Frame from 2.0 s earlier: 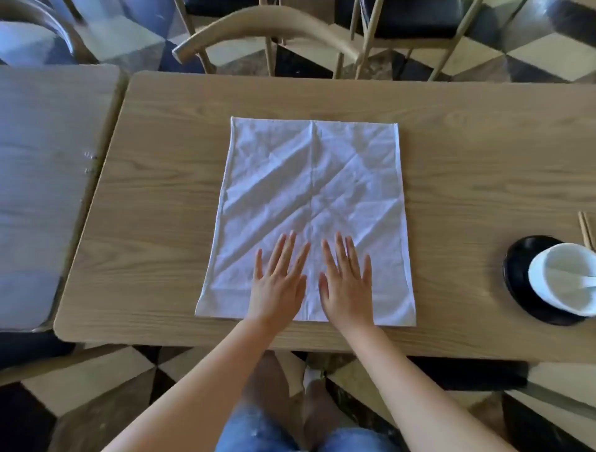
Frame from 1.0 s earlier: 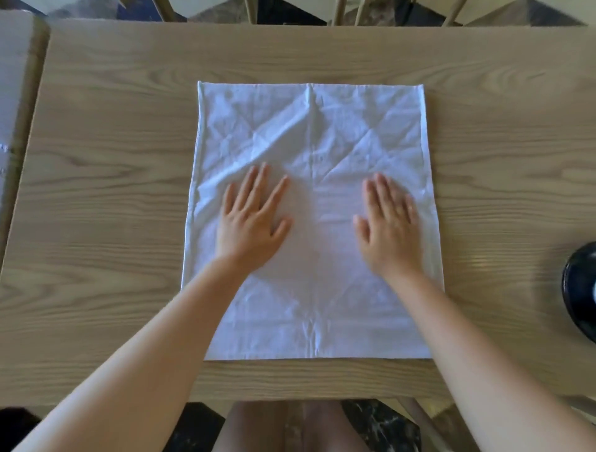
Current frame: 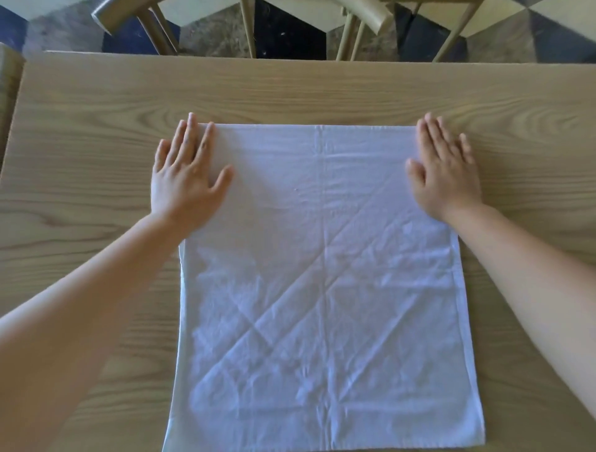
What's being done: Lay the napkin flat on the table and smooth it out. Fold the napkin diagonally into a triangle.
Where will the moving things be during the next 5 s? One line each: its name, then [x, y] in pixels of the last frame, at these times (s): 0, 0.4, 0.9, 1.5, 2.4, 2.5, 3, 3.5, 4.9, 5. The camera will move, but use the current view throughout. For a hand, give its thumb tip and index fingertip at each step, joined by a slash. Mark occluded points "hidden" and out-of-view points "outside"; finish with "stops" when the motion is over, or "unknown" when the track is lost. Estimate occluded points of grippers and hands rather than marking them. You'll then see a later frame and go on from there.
white cloth napkin: [323, 275] [323, 275] [323, 275] [329, 291] [317, 272] [307, 264] [301, 257] [293, 271] [310, 251] [307, 253]
left hand: [228, 166]/[208, 122] [280, 210]/[261, 164] [410, 407]/[400, 352] [411, 412]/[403, 355] [253, 330]/[257, 329] [229, 307]/[230, 310] [201, 278]/[198, 284] [207, 272]/[200, 227] [257, 253]/[248, 205] [258, 251]/[243, 203]
right hand: [412, 161]/[423, 122] [385, 238]/[383, 192] outside/[445, 394] outside/[473, 450] [296, 229]/[303, 234] [259, 204]/[272, 213] [228, 185]/[231, 184] [243, 194]/[232, 156] [254, 382]/[255, 323] [266, 354]/[269, 300]

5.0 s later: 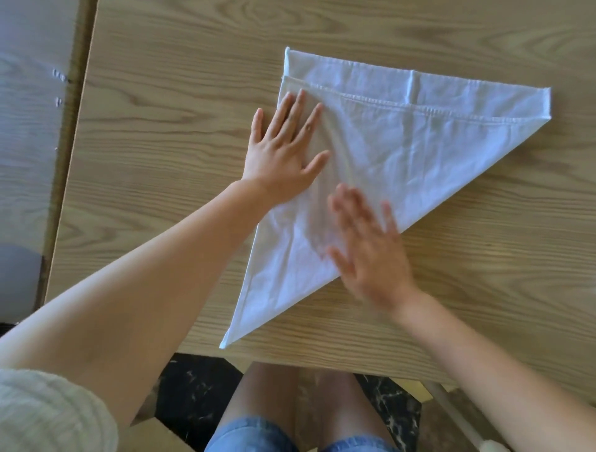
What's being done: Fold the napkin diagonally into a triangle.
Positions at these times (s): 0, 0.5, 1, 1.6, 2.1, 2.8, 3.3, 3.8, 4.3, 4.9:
white cloth napkin: [365, 168] [347, 167] [347, 178] [347, 178] [349, 178] [344, 196] [350, 204] [337, 195] [329, 214] [340, 238]
left hand: [324, 151]/[315, 103] [327, 253]/[322, 213] [295, 207]/[282, 158] [341, 94]/[339, 52] [336, 99]/[335, 53] [309, 112]/[320, 108] [420, 123]/[428, 79] [338, 122]/[318, 73] [348, 133]/[350, 89] [392, 167]/[403, 119]
right hand: [327, 240]/[333, 193] [362, 167]/[364, 129] [401, 135]/[415, 81] [477, 118]/[497, 70] [482, 114]/[494, 72] [543, 134]/[525, 133] [432, 98]/[445, 56] [501, 121]/[532, 85] [508, 178]/[546, 152] [510, 291]/[561, 284]

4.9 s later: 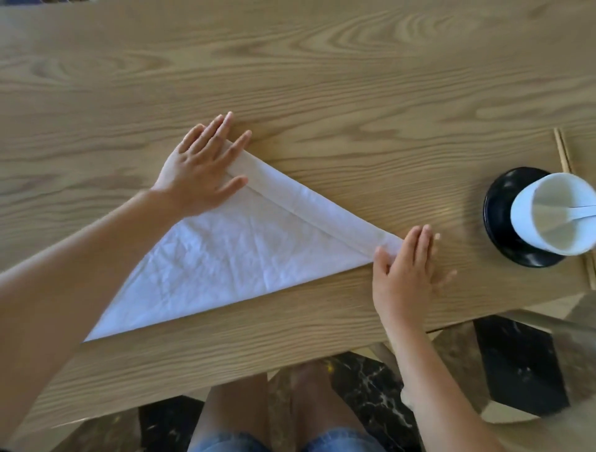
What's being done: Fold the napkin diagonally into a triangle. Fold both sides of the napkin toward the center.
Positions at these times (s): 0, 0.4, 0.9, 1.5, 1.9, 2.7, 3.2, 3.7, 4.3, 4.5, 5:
white cloth napkin: [233, 250] [241, 243] [239, 244] [225, 247] [227, 250] [231, 248] [224, 245] [227, 240] [220, 244] [220, 244] [215, 240]
left hand: [245, 174]/[243, 129] [273, 171]/[231, 119] [273, 170]/[228, 119] [211, 173]/[187, 135] [209, 170]/[187, 132] [220, 180]/[227, 140] [222, 171]/[227, 139] [225, 173]/[228, 139] [141, 251]/[111, 217] [155, 276]/[123, 236] [76, 324]/[52, 309]
right hand: [381, 249]/[418, 229] [410, 241]/[407, 246] [419, 234]/[412, 237] [267, 173]/[258, 170] [201, 135]/[201, 140] [244, 194]/[252, 156] [236, 252]/[217, 214] [270, 333]/[241, 299] [159, 200]/[153, 152] [161, 199]/[152, 154] [155, 199]/[152, 154]

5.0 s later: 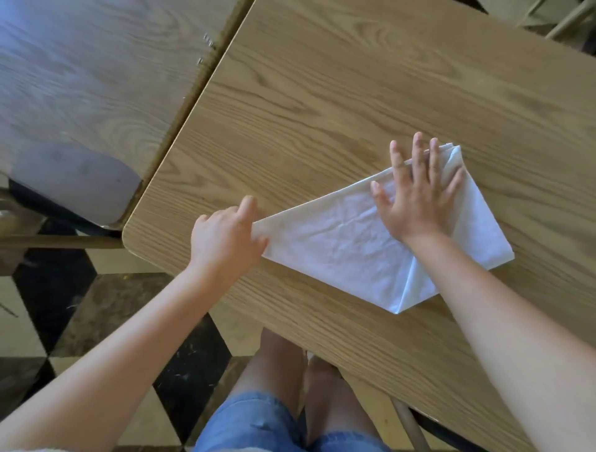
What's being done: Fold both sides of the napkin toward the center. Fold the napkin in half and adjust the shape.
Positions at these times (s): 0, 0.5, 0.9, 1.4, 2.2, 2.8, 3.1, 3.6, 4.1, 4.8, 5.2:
white cloth napkin: [386, 242] [410, 232] [420, 229] [412, 236] [412, 228] [408, 230] [415, 228] [416, 227] outside [449, 228] [439, 268]
left hand: [260, 231]/[251, 207] [377, 142]/[395, 155] [408, 135]/[413, 135] [407, 212]/[405, 174] [379, 314]/[410, 281] [389, 206]/[391, 162] [412, 174]/[410, 144] [413, 166]/[406, 167] [538, 102]/[556, 95] [450, 249]/[457, 199] [421, 309]/[447, 250]
right hand: [376, 181]/[397, 144] [414, 157]/[419, 132] [447, 155]/[444, 168] [444, 151]/[449, 147] [424, 170]/[422, 134] [421, 172]/[423, 133] [468, 197]/[490, 169] [470, 199]/[476, 192] outside [456, 241]/[474, 206] [443, 281]/[465, 246]

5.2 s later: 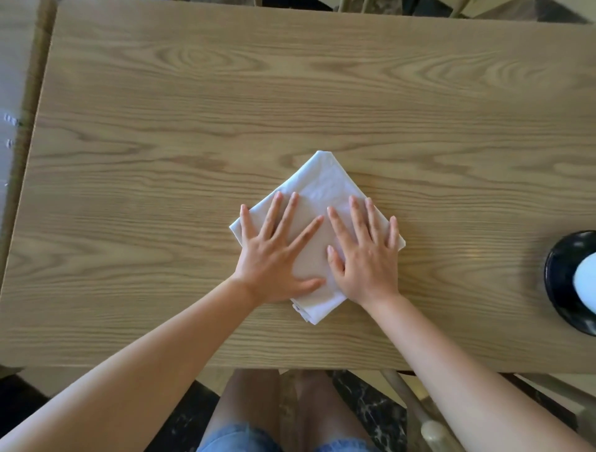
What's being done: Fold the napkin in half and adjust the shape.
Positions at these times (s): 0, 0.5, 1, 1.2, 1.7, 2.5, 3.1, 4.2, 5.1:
white cloth napkin: [319, 236] [318, 234] [318, 225] [318, 224] [315, 240] [319, 215] [318, 213] [315, 215] [333, 219]
left hand: [319, 279]/[319, 218] [303, 308]/[305, 292] [286, 260]/[292, 265] [279, 253]/[286, 258] [275, 275]/[281, 276] [286, 194]/[287, 187] [284, 196]/[286, 172] [275, 220]/[288, 188] [343, 209]/[331, 167]
right hand: [328, 246]/[332, 207] [334, 295]/[323, 287] [351, 260]/[341, 267] [350, 257]/[346, 260] [349, 271]/[348, 273] [360, 206]/[359, 209] [361, 205]/[358, 174] [350, 237]/[345, 202] [389, 240]/[396, 248]

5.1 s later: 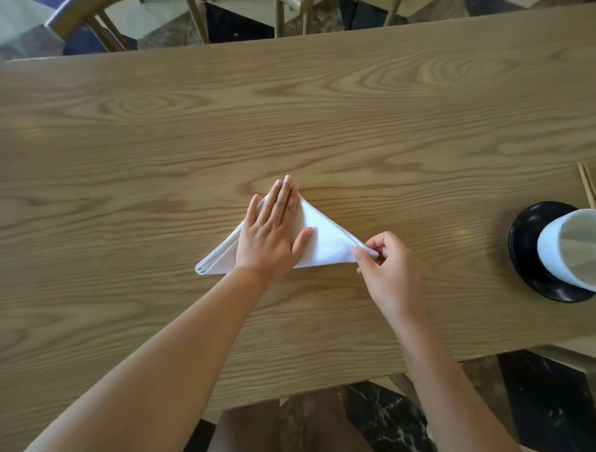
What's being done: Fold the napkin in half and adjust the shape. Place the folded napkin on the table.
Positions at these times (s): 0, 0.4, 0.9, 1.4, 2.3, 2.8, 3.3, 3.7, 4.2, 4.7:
white cloth napkin: [300, 238] [294, 232] [269, 239] [264, 232] [259, 249] [260, 246] [256, 246] [262, 243] [275, 233] [322, 233]
left hand: [308, 225]/[290, 187] [276, 155]/[286, 211] [293, 183]/[276, 206] [272, 197]/[276, 202] [244, 252]/[241, 220] [243, 268]/[245, 237] [220, 292]/[222, 258] [244, 226]/[244, 225] [258, 229]/[258, 218] [304, 236]/[298, 228]
right hand: [357, 248]/[364, 255] [363, 241]/[372, 243] [300, 244]/[302, 245] [222, 260]/[219, 261] [255, 218]/[251, 186] [258, 226]/[246, 197] [267, 232]/[257, 189] [277, 253]/[275, 218] [285, 238]/[310, 199] [360, 237]/[362, 237]

